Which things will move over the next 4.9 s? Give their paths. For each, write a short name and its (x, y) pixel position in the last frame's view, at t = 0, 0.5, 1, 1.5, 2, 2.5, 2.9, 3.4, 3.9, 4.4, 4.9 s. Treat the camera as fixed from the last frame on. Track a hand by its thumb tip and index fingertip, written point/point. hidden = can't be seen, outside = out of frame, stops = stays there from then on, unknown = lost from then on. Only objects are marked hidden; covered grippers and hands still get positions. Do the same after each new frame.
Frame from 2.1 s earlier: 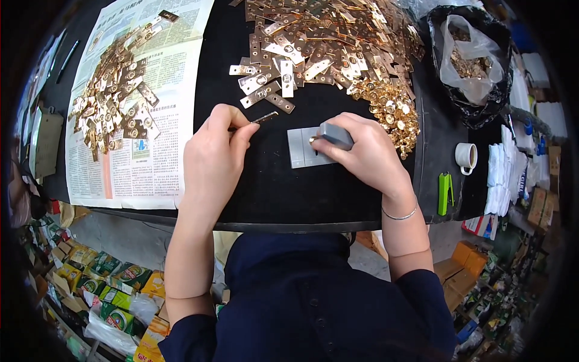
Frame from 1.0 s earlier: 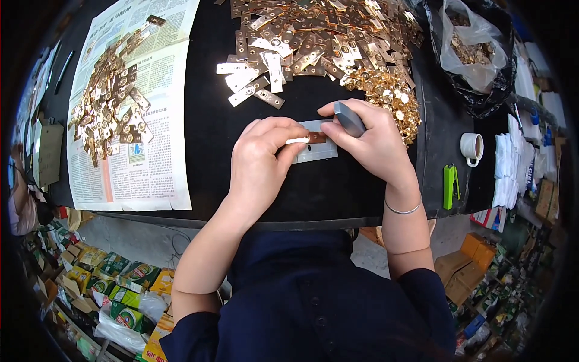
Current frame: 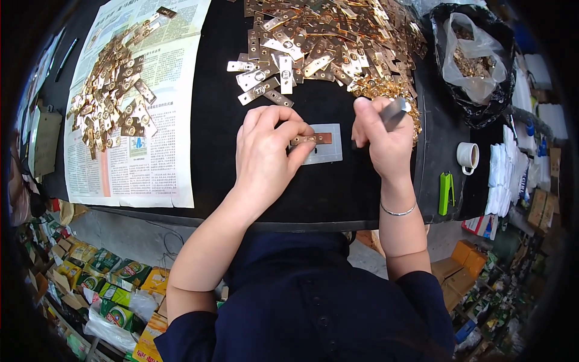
gray metal bar tool: (384, 119) (356, 128) (358, 116) (340, 126) (342, 129) (388, 99) (371, 105) (328, 133) (326, 137) (353, 113) (373, 109)
gold metal plate with holes: (311, 139) (307, 139) (306, 139) (303, 141) (299, 139) (200, 89) (157, 90) stops
gold metal plate with holes: (258, 91) (258, 91) (258, 91) (258, 91) (258, 91) (258, 91) (255, 93) (264, 123) (285, 133) (315, 139) (316, 139)
left hand: (305, 145)/(304, 133) (305, 144)/(305, 133) (307, 147)/(304, 132) (304, 154)/(301, 120) (305, 151)/(300, 126) (210, 109)/(196, 106) (247, 104)/(238, 92) (251, 130)/(243, 127) (270, 139)/(269, 132) (305, 147)/(310, 134) (310, 145)/(309, 136)
right hand: (353, 104)/(362, 127) (316, 108)/(329, 133) (348, 87)/(356, 120) (315, 105)/(324, 132) (316, 106)/(327, 130) (379, 104)/(388, 104) (358, 111)/(369, 108) (317, 145)/(322, 133) (322, 141)/(321, 132) (330, 119)/(332, 108) (338, 103)/(342, 116)

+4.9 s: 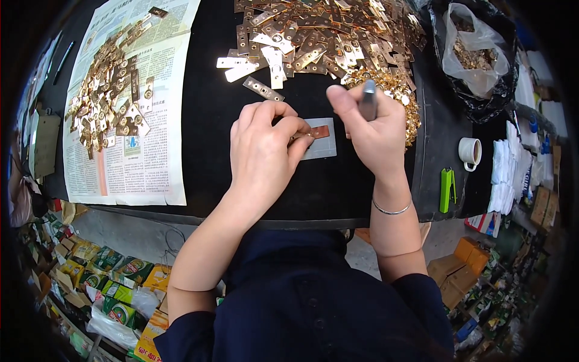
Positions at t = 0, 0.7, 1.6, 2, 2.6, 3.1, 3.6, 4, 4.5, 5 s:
gray metal bar tool: (367, 101) (344, 132) (346, 117) (343, 130) (404, 128) (342, 136) (339, 139) (319, 137) (351, 120) (358, 120)
gold metal plate with holes: (309, 134) (304, 136) (302, 136) (299, 138) (164, 99) (143, 90) stops
gold metal plate with holes: (263, 90) (263, 90) (263, 90) (263, 90) (263, 90) (265, 92) (270, 92) (267, 100) (261, 115) (257, 112)
round gold stud: hidden hidden hidden hidden hidden (323, 133) (305, 131) stops
left hand: (304, 140)/(302, 130) (302, 141)/(300, 132) (302, 151)/(299, 118) (305, 148)/(299, 124) (190, 114)/(179, 110) (253, 98)/(253, 83) (255, 96)/(254, 81) (256, 103)/(252, 92) (252, 113)/(250, 105) (252, 122)/(251, 111)
right hand: (330, 96)/(335, 109) (309, 104)/(321, 130) (319, 97)/(328, 123) (311, 100)/(321, 131) (384, 126)/(395, 121) (331, 137)/(333, 129) (326, 142)/(320, 129) (319, 143)/(313, 130) (322, 125)/(326, 110) (326, 122)/(335, 107)

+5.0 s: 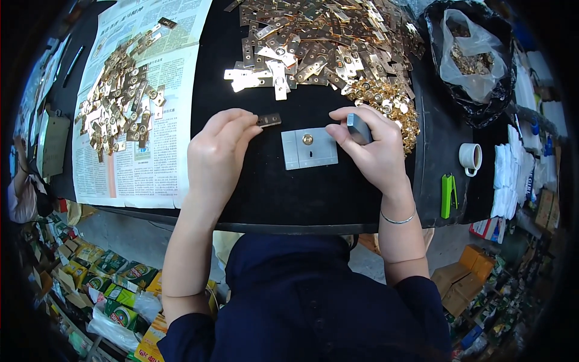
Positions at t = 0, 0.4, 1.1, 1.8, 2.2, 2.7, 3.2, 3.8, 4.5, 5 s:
gray metal bar tool: (358, 129) (360, 127) (383, 130) (354, 118) (339, 133) (361, 128) (390, 90) (358, 100) (318, 145) (321, 139)
gold metal plate with holes: (262, 121) (311, 141) (309, 140) (304, 144) (300, 143) (307, 141) (305, 142) hidden hidden hidden
gold metal plate with holes: (280, 81) (280, 81) (280, 81) (280, 81) (280, 81) (280, 81) (280, 81) (278, 78) (263, 126) (284, 129)
left hand: (258, 131)/(256, 121) (304, 147)/(303, 137) (303, 146)/(300, 137) (304, 150)/(302, 137) (301, 154)/(297, 135) (303, 160)/(295, 132) (297, 151)/(291, 139) (272, 95)/(258, 89) (254, 131)/(249, 129) (272, 138)/(270, 129)
right hand: (328, 131)/(336, 116) (329, 130)/(336, 115) (361, 102)/(363, 131) (342, 84)/(346, 117) (310, 106)/(319, 132) (335, 95)/(342, 124) (354, 79)/(356, 99) (354, 106)/(366, 112) (313, 152)/(317, 142) (312, 148)/(319, 137)

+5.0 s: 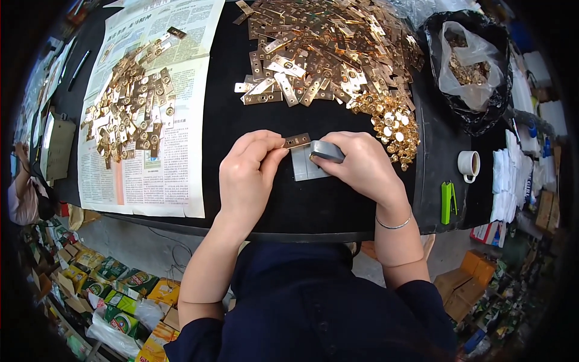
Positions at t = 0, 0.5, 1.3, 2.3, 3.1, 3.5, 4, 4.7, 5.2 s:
gray metal bar tool: (327, 151) (355, 133) (384, 136) (363, 132) (373, 149) (391, 121) (379, 109) (365, 136) (333, 148)
gold metal plate with holes: (292, 142) (314, 157) (317, 153) (313, 154) (313, 154) (314, 154) (210, 99) hidden hidden
gold metal plate with holes: (262, 98) (262, 98) (262, 98) (262, 98) (262, 98) (262, 98) (262, 98) (299, 116) (277, 143)
round gold stud: hidden hidden hidden hidden hidden hidden hidden (342, 142) (317, 154)
left hand: (280, 150)/(278, 141) (302, 162)/(304, 154) (312, 158)/(310, 149) (311, 160)/(310, 150) (306, 172)/(308, 145) (309, 165)/(307, 147) (219, 123)/(207, 121) (291, 122)/(286, 116) (270, 147)/(271, 137)
right hand: (318, 160)/(324, 149) (334, 143)/(341, 137) (355, 116)/(357, 137) (359, 99)/(361, 125) (349, 115)/(352, 139) (371, 95)/(374, 118) (373, 119)/(385, 115) (352, 138)/(361, 136) (323, 158)/(330, 150)

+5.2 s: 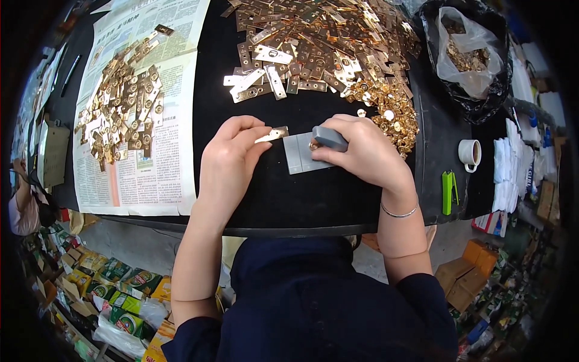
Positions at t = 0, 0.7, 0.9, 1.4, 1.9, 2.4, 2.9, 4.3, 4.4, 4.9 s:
gray metal bar tool: (329, 138) (369, 109) (359, 111) (372, 129) (345, 131) (345, 128) (361, 128) (367, 120) (345, 134) (352, 125)
gold metal plate with holes: (271, 135) (312, 147) (311, 144) (310, 145) (306, 145) (305, 147) (311, 145) (159, 102) stops
gold metal plate with holes: (252, 92) (252, 92) (252, 92) (252, 92) (252, 92) (252, 92) (252, 92) (250, 102) (247, 104) (280, 138)
round gold stud: hidden hidden hidden hidden hidden hidden hidden (344, 121) (322, 134) (310, 145)
left hand: (264, 139)/(265, 129) (304, 151)/(308, 141) (307, 151)/(311, 140) (304, 150)/(303, 139) (302, 152)/(301, 141) (298, 154)/(299, 142) (298, 160)/(297, 136) (242, 104)/(234, 100) (238, 117)/(231, 114) (269, 145)/(267, 136)
right hand: (319, 150)/(327, 141) (335, 121)/(338, 116) (332, 115)/(336, 113) (349, 106)/(349, 126) (311, 111)/(323, 130) (333, 95)/(341, 132) (340, 96)/(344, 127) (349, 125)/(357, 118) (333, 135)/(339, 127) (323, 135)/(329, 125)

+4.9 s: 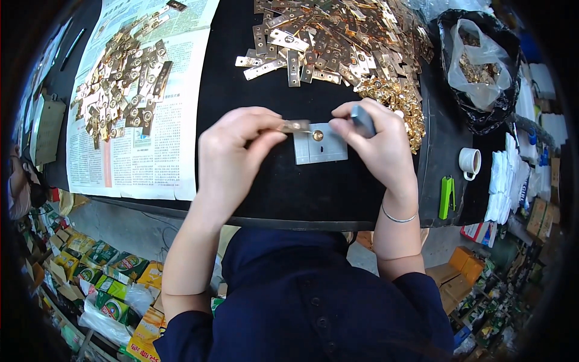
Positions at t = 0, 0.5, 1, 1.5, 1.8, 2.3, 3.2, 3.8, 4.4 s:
gray metal bar tool: (362, 120) (364, 120) (369, 136) (361, 119) (361, 119) (349, 118) (389, 92) (366, 103) (333, 128)
gold metal plate with holes: (289, 126) (320, 137) (313, 137) (314, 137) (308, 137) (294, 128) (268, 112) (168, 61) (168, 61)
gold metal plate with holes: (293, 68) (293, 68) (293, 68) (293, 68) (293, 68) (293, 68) (293, 68) (297, 69) (281, 132)
left hand: (276, 133)/(276, 123) (310, 144)/(316, 130) (308, 142)/(309, 131) (309, 142)/(305, 132) (308, 143)/(308, 131) (306, 151)/(307, 116) (265, 120)/(252, 111) (286, 78)/(271, 72) (274, 137)/(273, 127)
right hand: (332, 127)/(338, 117) (332, 122)/(340, 111) (350, 107)/(350, 132) (334, 92)/(341, 118) (367, 80)/(359, 114) (326, 97)/(335, 123) (374, 89)/(383, 89) (355, 104)/(365, 104) (325, 134)/(333, 132)

